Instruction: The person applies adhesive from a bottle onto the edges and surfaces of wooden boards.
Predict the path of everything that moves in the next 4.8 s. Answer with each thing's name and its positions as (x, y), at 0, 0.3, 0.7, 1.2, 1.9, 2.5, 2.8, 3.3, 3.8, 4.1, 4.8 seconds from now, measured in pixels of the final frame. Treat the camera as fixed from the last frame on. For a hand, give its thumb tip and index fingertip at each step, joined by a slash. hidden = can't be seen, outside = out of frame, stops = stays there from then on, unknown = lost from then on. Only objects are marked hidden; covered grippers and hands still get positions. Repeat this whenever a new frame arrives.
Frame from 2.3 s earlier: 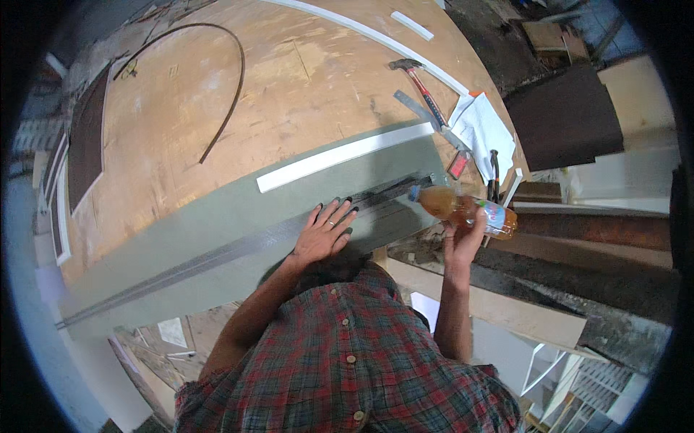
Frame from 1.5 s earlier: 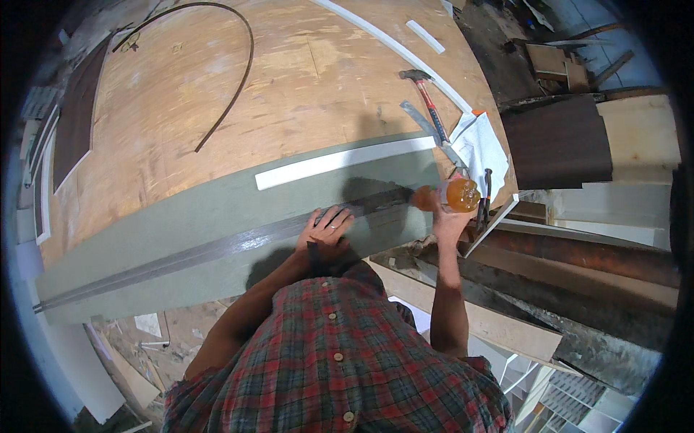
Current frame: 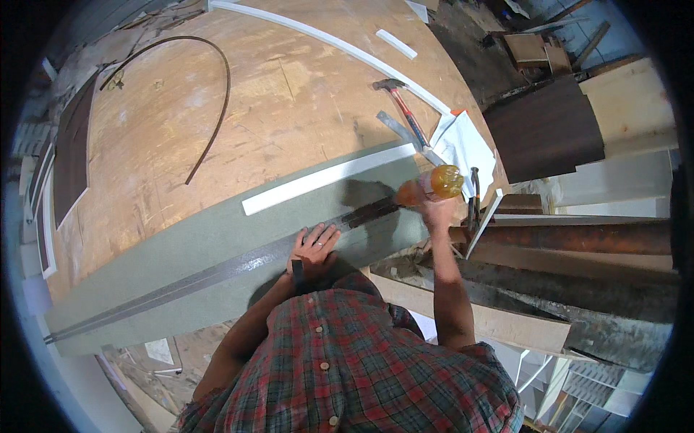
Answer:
plastic bottle of amber adhesive: (432, 186) (407, 201) (460, 189) (286, 254) (287, 257) (320, 252) (432, 209) (311, 246) (305, 240) (218, 285) (249, 275)
left hand: (334, 256)/(337, 233) (334, 256)/(338, 233) (336, 258)/(337, 233) (243, 278)/(228, 254) unknown
right hand: (416, 187)/(428, 181) (400, 200)/(412, 190) (447, 185)/(457, 180) (271, 264)/(281, 235) (270, 265)/(276, 240) (304, 262)/(313, 237) (406, 212)/(420, 202) (286, 251)/(294, 234) (289, 244)/(298, 231) (220, 282)/(220, 267) (236, 283)/(240, 265)

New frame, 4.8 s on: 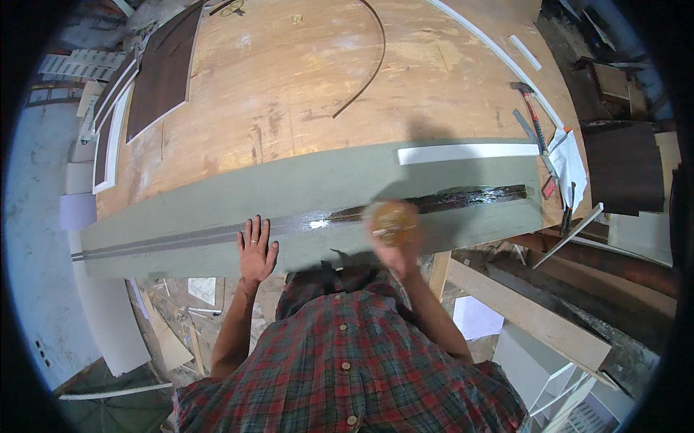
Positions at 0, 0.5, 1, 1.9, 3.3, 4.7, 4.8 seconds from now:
plastic bottle of amber adhesive: (391, 223) (464, 206) (329, 222) (468, 212) (233, 253) (208, 240) (245, 231)
left hand: (275, 244)/(265, 221) (280, 244)/(271, 221) (278, 245)/(272, 222) (210, 246)/(203, 228) (212, 245)/(205, 227) (174, 253)/(168, 238) (174, 253)/(167, 238)
right hand: (373, 229)/(385, 211) (454, 204)/(454, 195) (311, 226)/(320, 210) (480, 221)/(479, 200) (229, 259)/(232, 235) (197, 244)/(209, 228) (231, 232)/(246, 220)

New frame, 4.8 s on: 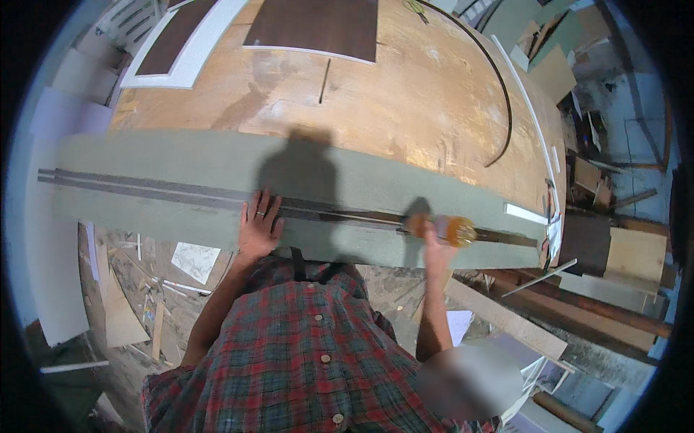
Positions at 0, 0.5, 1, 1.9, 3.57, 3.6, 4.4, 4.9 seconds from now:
plastic bottle of amber adhesive: (445, 229) (300, 217) (419, 227) (347, 214) (416, 237) (418, 237) (455, 244) (227, 221)
left hand: (279, 221)/(277, 198) (274, 220)/(274, 197) (217, 212)/(211, 191) (202, 209)/(201, 190) (181, 207)/(180, 190) (181, 206)/(180, 190) (179, 205)/(172, 189) (155, 210)/(149, 193)
right hand: (425, 226)/(439, 219) (298, 220)/(314, 194) (394, 221)/(413, 215) (321, 214)/(341, 204) (393, 232)/(410, 228) (393, 234)/(409, 229) (441, 237)/(456, 237) (214, 225)/(230, 211)

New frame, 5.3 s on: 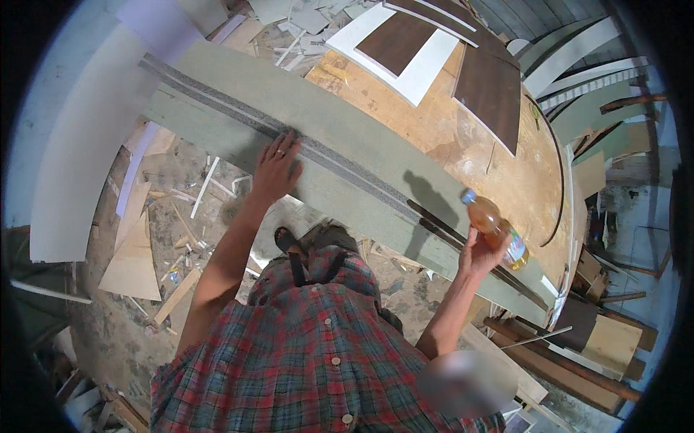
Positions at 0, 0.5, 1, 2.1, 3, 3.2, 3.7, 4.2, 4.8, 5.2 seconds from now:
plastic bottle of amber adhesive: (496, 229) (421, 198) (357, 175) (455, 245) (434, 223) (387, 180) (327, 142) (291, 123) (255, 103) (281, 117)
left hand: (299, 165)/(298, 141) (301, 161)/(307, 139) (291, 165)/(301, 141) (266, 152)/(277, 134) (233, 128)/(238, 109) unknown
right hand: (506, 234)/(500, 219) (404, 194)/(424, 191) (350, 176)/(373, 163) (438, 238)/(453, 236) (416, 215)/(434, 213) (365, 174)/(390, 171) (306, 143)/(330, 135) (272, 120)/(301, 112) (235, 103)/(260, 92) (259, 116)/(284, 112)

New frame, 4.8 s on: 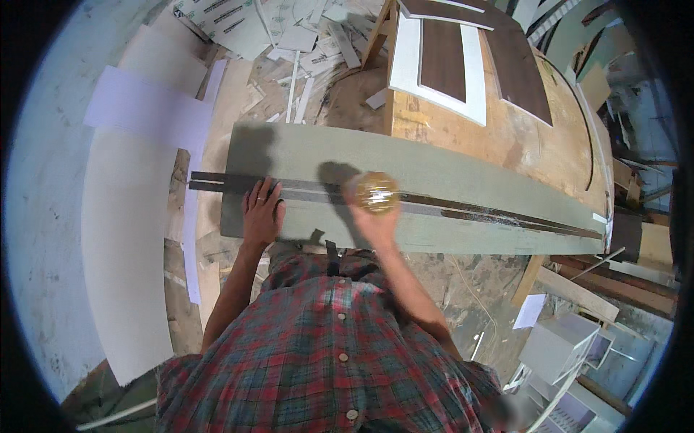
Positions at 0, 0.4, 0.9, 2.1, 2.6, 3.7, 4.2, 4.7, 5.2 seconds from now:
plastic bottle of amber adhesive: (373, 193) (402, 196) (370, 208) (471, 219) (264, 185) (295, 175) (223, 160) (208, 153) (214, 128)
long dark edge-banding strip: (434, 201) (434, 201) (434, 201) (388, 190) (326, 191) (351, 193) (338, 197) (394, 218) (402, 212)
left hand: (279, 204)/(277, 184) (265, 205)/(264, 187) (261, 204)/(260, 185) (214, 189)/(199, 176) (218, 190)/(217, 182) (216, 176)/(221, 172) (204, 173)/(225, 173) (201, 184)/(224, 176) (221, 176)/(225, 166)
right hand: (351, 199)/(372, 179) (378, 201)/(398, 187) (358, 216)/(382, 195) (457, 215)/(470, 209) (243, 199)/(260, 171) (277, 187)/(295, 160) (211, 177)/(217, 150) (197, 173)/(204, 148) (200, 145)/(212, 123)

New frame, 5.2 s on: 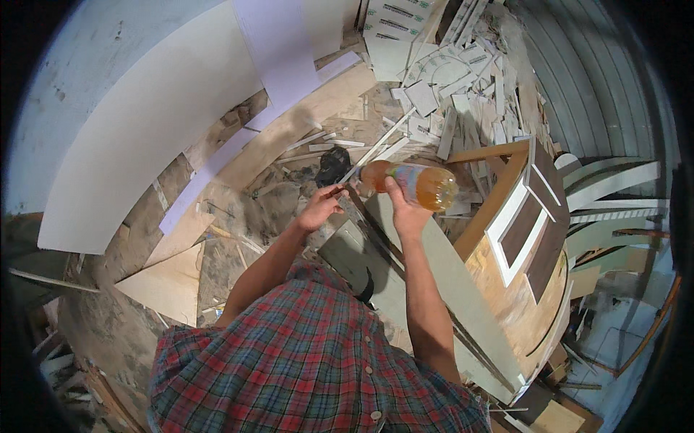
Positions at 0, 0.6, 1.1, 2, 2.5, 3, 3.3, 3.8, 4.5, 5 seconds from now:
plastic bottle of amber adhesive: (410, 183) (396, 183) (443, 248) (389, 205) (436, 274) (431, 262) (450, 258) (450, 317) (385, 240) (388, 244)
long dark edge-banding strip: (461, 328) (449, 310) (450, 304) (434, 292) (458, 309) (456, 306) (433, 287) stops
long dark edge-banding strip: (458, 337) (458, 337) (458, 337) (458, 337) (458, 337) (458, 337) (511, 330) (502, 303) (422, 276) (421, 290)
left hand: (343, 194)/(350, 187) (336, 196)/(343, 187) (353, 197)/(361, 186) (339, 186)/(346, 182) (336, 182)/(345, 180) (330, 181)/(339, 177) (325, 176)/(329, 169) (324, 195)/(329, 186) (327, 196)/(331, 197) (321, 186)/(338, 200)
right hand: (388, 182)/(405, 172) (371, 183)/(387, 170) (427, 244)/(441, 238) (363, 211)/(384, 193) (418, 274)/(440, 260) (414, 262)/(432, 252) (437, 254)/(448, 247) (447, 311)/(458, 310) (363, 234)/(391, 224) (362, 234)/(402, 223)

